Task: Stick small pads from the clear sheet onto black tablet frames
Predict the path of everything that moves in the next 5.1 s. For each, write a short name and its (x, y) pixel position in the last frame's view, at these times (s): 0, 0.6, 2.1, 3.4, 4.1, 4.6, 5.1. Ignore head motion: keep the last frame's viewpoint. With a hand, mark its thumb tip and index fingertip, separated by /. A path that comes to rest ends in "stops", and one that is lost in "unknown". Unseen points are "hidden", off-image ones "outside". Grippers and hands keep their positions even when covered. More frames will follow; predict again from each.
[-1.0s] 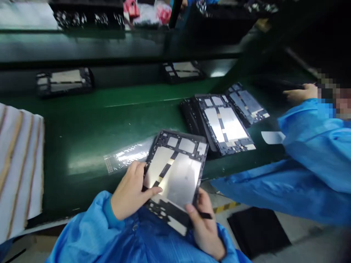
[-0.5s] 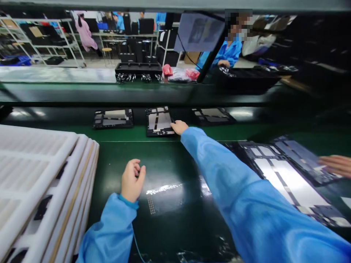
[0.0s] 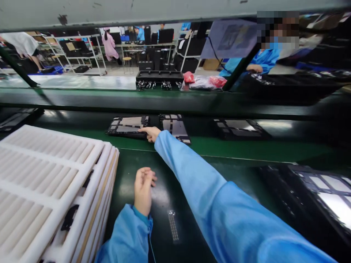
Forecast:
black tablet frame: (129, 126) outside outside stops
black tweezers: hidden outside outside (255, 259) (193, 209) (201, 202) (280, 243)
left hand: (149, 169)/(150, 168) outside (183, 216)/(171, 205) (180, 214)/(172, 207) (176, 211)/(172, 205) (179, 212)/(172, 205) (177, 211)/(168, 203)
right hand: (137, 131)/(139, 133) outside outside (239, 256)/(236, 250) (187, 220)/(183, 215) (197, 210)/(195, 208) (254, 238)/(254, 234)

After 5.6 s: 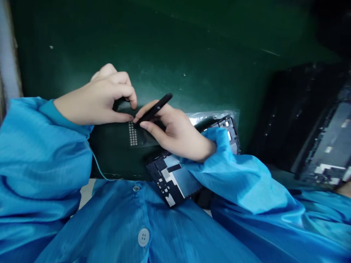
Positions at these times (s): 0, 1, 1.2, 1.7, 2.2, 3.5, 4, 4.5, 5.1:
black tablet frame: (191, 161) (191, 161) (191, 161) (191, 161) (191, 161) (202, 170) outside outside outside
black tablet frame: hidden hidden hidden hidden hidden outside outside outside (206, 167)
black tweezers: (154, 110) (261, 133) (248, 132) (155, 113) (324, 142) hidden hidden hidden hidden
left hand: (135, 115)/(131, 110) (134, 113)/(128, 107) (134, 113)/(129, 107) (132, 119)/(133, 110) (166, 117)/(145, 109) (192, 180)/(187, 153) unknown
right hand: (142, 125)/(138, 121) (227, 131)/(229, 126) (224, 134)/(225, 127) (139, 127)/(136, 123) (289, 139)/(276, 134) (216, 205)/(226, 187) outside unknown

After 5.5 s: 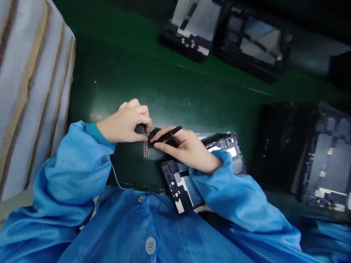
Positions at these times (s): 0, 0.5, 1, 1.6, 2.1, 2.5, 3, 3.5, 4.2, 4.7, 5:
black tweezers: (166, 137) (185, 135) (216, 168) (169, 137) (237, 155) (226, 162) (166, 138) (222, 131) (256, 153) (167, 144) (168, 144)
left hand: (146, 136)/(145, 133) (148, 136)/(146, 133) (151, 135)/(146, 132) (150, 139)/(146, 133) (154, 138)/(146, 133) (154, 137)/(145, 131) (149, 140)/(146, 133) (153, 137)/(146, 132) (153, 133)/(144, 130) (148, 140)/(146, 133) (147, 141)/(146, 133)
right hand: (152, 144)/(152, 139) (168, 147)/(170, 142) (193, 165)/(200, 161) (153, 146)/(154, 141) (209, 149)/(212, 148) (200, 159)/(205, 156) (153, 146)/(154, 142) (200, 134)/(200, 138) (230, 146)/(233, 147) (153, 151)/(152, 149) (154, 150)/(154, 148)

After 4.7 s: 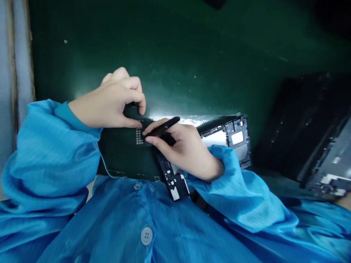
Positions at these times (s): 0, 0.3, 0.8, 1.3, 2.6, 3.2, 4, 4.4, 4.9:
black tablet frame: (203, 156) (203, 156) (203, 156) (203, 156) (222, 161) (268, 133) outside stops
black tablet frame: hidden hidden hidden hidden hidden hidden hidden (184, 45) (198, 160)
black tweezers: (162, 128) (164, 128) (279, 131) (182, 129) (299, 182) hidden hidden hidden (183, 109)
left hand: (141, 125)/(139, 115) (140, 125)/(139, 115) (146, 120)/(134, 112) (146, 123)/(139, 115) (205, 171)/(188, 139) (235, 118)/(209, 91) outside (149, 88)/(143, 48) (150, 114)/(149, 112)
right hand: (146, 137)/(145, 134) (147, 136)/(147, 133) (249, 124)/(250, 125) (163, 138)/(163, 135) (268, 173)/(268, 171) (256, 153)/(280, 137) unknown

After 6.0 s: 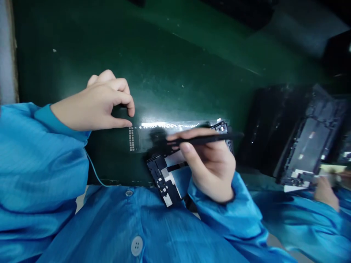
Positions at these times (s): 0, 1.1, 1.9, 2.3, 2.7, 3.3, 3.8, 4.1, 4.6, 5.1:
black tweezers: (204, 139) (205, 164) (153, 114) (192, 118) (212, 159) (152, 116) (251, 122) (246, 142) (214, 161) (208, 171)
left hand: (135, 130)/(128, 118) (141, 131)/(128, 116) (130, 121)/(129, 117) (129, 121)/(128, 116) (141, 121)/(128, 117) (131, 122)/(130, 117) (135, 118)/(128, 117) (136, 114)/(123, 113) (136, 119)/(128, 116) (139, 119)/(128, 116)
right hand: (176, 144)/(174, 137) (191, 162)/(193, 160) (140, 125)/(136, 119) (173, 127)/(171, 125) (190, 155)/(193, 151) (139, 127)/(136, 121) (224, 120)/(217, 123) (223, 138)/(225, 137) (189, 159)/(193, 150) (186, 164)/(191, 159)

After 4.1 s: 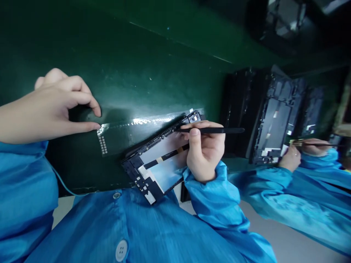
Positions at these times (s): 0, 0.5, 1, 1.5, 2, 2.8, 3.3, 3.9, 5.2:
black tweezers: (211, 131) (177, 155) (178, 165) (179, 168) (174, 170) outside hidden hidden (121, 122)
left hand: (102, 116)/(93, 116) (102, 122)/(97, 119) (104, 121)/(98, 119) (101, 129)/(95, 116) (101, 130)/(96, 115) (102, 125)/(99, 120) (101, 125)/(96, 120) (103, 118)/(99, 115) (101, 120)/(99, 116)
right hand: (191, 130)/(193, 128) (158, 156)/(156, 148) (160, 161)/(160, 155) (161, 161)/(160, 157) (158, 161)/(156, 157) outside unknown

